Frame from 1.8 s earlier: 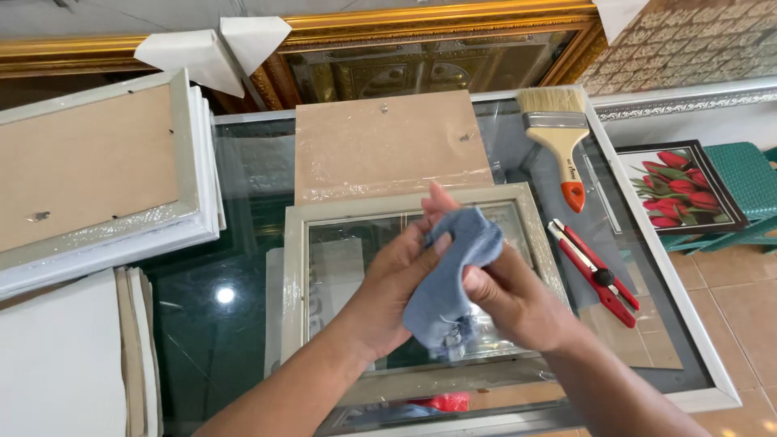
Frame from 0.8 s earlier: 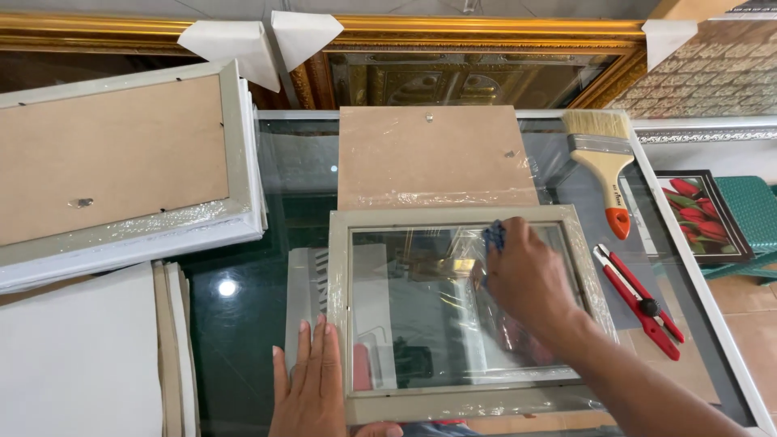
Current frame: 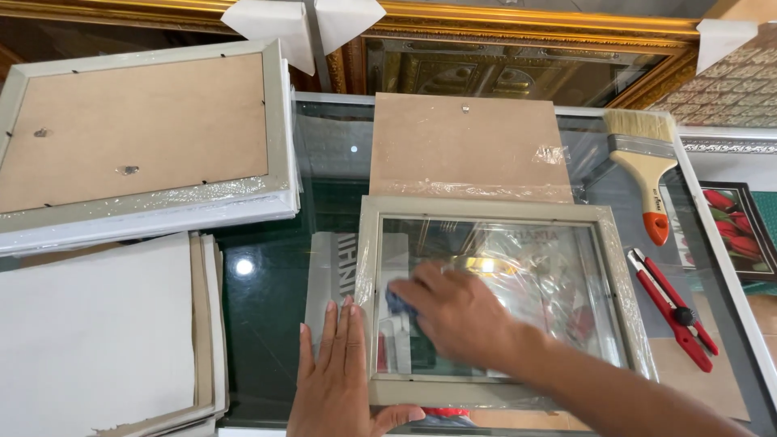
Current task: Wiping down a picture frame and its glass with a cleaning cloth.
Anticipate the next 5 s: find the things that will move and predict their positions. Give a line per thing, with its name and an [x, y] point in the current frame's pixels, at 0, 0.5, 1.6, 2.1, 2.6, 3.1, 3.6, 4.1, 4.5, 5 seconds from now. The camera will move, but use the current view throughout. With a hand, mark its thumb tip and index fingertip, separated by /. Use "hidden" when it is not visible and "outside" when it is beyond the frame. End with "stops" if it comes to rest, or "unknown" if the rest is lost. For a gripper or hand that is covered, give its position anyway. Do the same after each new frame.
blue cleaning cloth: [399, 302] [562, 283] [474, 269] [391, 253] [481, 236] [385, 294] [603, 297] [418, 313] [541, 309] [391, 231]
right hand: [422, 305]/[394, 289] [568, 297]/[578, 268] [477, 264]/[474, 233] [409, 275]/[401, 243] [485, 249]/[489, 239] [412, 289]/[383, 285] [609, 305]/[615, 278] [413, 306]/[416, 285] [534, 312]/[555, 306] [411, 236]/[385, 213]

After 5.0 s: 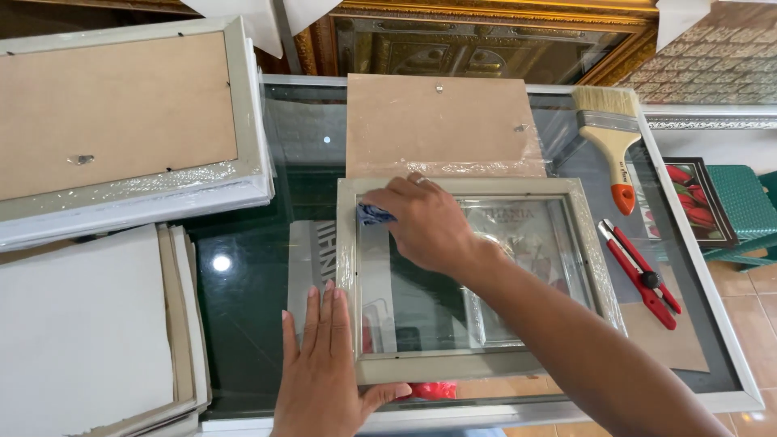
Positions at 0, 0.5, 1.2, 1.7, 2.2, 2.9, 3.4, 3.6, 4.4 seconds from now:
blue cleaning cloth: [373, 215] [403, 328] [448, 246] [478, 317] [523, 331] [520, 297] [452, 306] [380, 262] [459, 241]
left hand: [413, 389]/[339, 293] [413, 386]/[338, 291] [430, 397]/[342, 287] [438, 373]/[349, 281] [434, 360]/[347, 279] [441, 345]/[374, 263] [445, 304]/[436, 274] [378, 244]/[363, 266] [455, 223]/[437, 204]
right hand: [393, 219]/[366, 197] [402, 336]/[378, 316] [453, 254]/[433, 232] [481, 323]/[454, 313] [523, 330]/[500, 327] [547, 297]/[526, 256] [461, 313]/[456, 301] [524, 260]/[517, 253] [586, 211]/[573, 209]

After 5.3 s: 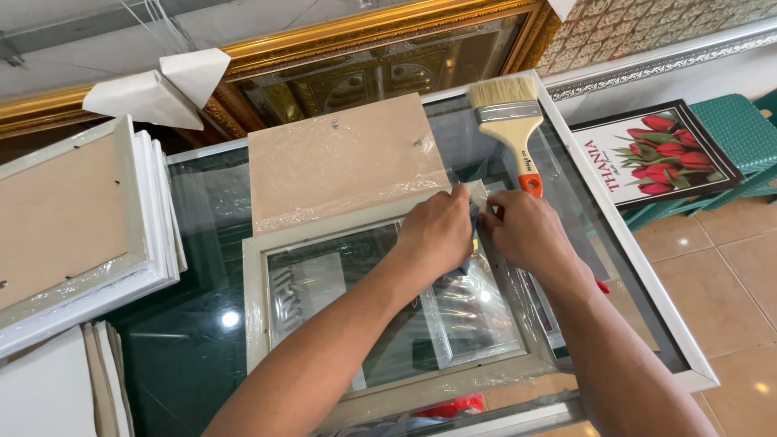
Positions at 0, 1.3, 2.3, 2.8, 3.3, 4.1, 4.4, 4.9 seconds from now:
blue cleaning cloth: [469, 237] [351, 379] [335, 375] [358, 358] [429, 229] [434, 219] [331, 239] [262, 263]
left hand: [458, 225]/[458, 208] [331, 380]/[362, 378] [304, 393]/[286, 312] [396, 420]/[301, 312] [267, 374]/[243, 331] [330, 433]/[239, 339] [339, 425]/[238, 339] [341, 424]/[234, 340]
right hand: [486, 220]/[488, 210] [488, 216]/[495, 221] [351, 367]/[371, 334] [356, 338]/[364, 361] [437, 241]/[447, 234] [437, 235]/[452, 223] [329, 252]/[347, 245] [273, 271]/[257, 251]

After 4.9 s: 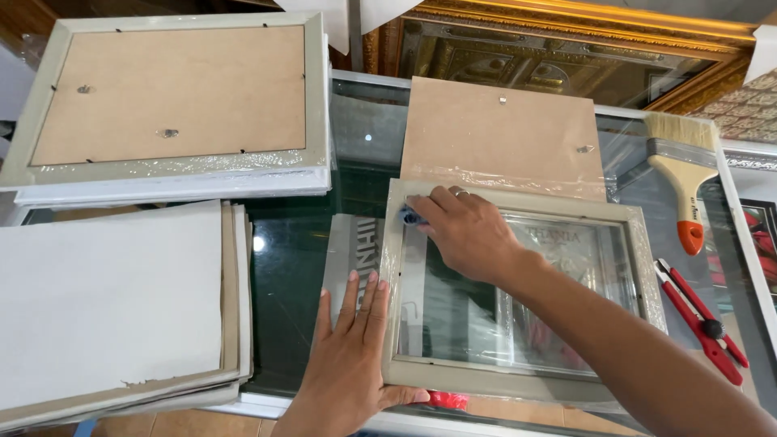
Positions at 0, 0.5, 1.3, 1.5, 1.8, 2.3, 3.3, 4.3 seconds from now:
blue cleaning cloth: [412, 216] [500, 295] [575, 229] [547, 244] [446, 266] [522, 222] [575, 253] [459, 317]
right hand: [419, 228]/[412, 203] [523, 305]/[508, 277] [578, 238]/[586, 212] [554, 261]/[558, 242] [470, 278]/[439, 270] [543, 237]/[524, 205] [607, 251]/[578, 247] [500, 313]/[459, 318]

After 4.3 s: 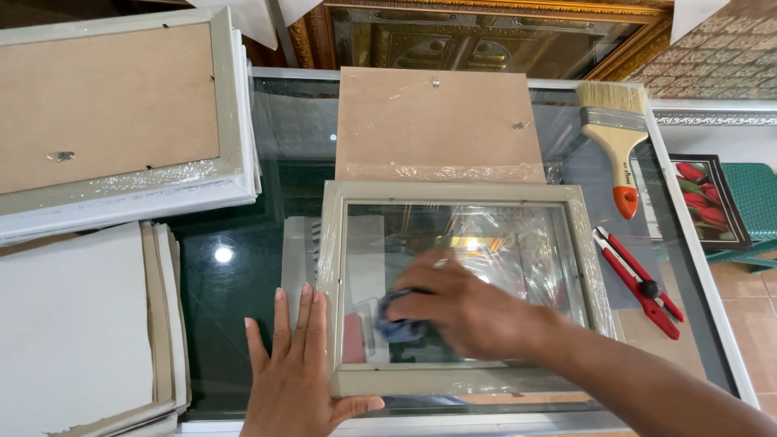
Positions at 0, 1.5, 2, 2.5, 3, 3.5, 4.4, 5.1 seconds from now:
blue cleaning cloth: [401, 316] [361, 222] [360, 354] [478, 213] [437, 321] [354, 226] [475, 213] [570, 210]
left hand: [387, 398]/[318, 295] [389, 397]/[317, 296] [389, 397]/[315, 297] [384, 397]/[322, 295] [368, 342]/[361, 266] [362, 227]/[343, 194] [473, 224]/[453, 214] [560, 223]/[547, 214]
right hand: [443, 306]/[398, 318] [383, 219]/[359, 199] [378, 366]/[346, 343] [490, 234]/[481, 210] [451, 302]/[442, 282] [559, 218]/[568, 199] [574, 200]/[565, 185] [566, 205]/[562, 183]

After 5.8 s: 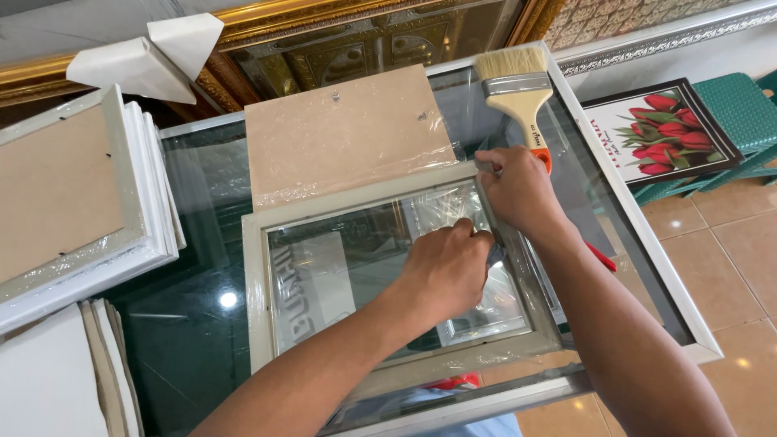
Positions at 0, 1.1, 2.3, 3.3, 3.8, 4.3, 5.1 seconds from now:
blue cleaning cloth: [493, 252] [273, 314] [340, 270] [390, 206] [272, 239] [253, 258] [425, 249]
left hand: [479, 266]/[478, 253] [274, 320]/[284, 281] [340, 405]/[228, 318] [360, 404]/[242, 318] [353, 405]/[234, 320] [350, 399]/[212, 325] [354, 402]/[236, 319]
right hand: [486, 179]/[477, 160] [416, 221]/[407, 179] [341, 260]/[336, 237] [401, 227]/[406, 213] [287, 247]/[291, 241] [256, 272]/[261, 251] [433, 262]/[434, 249]

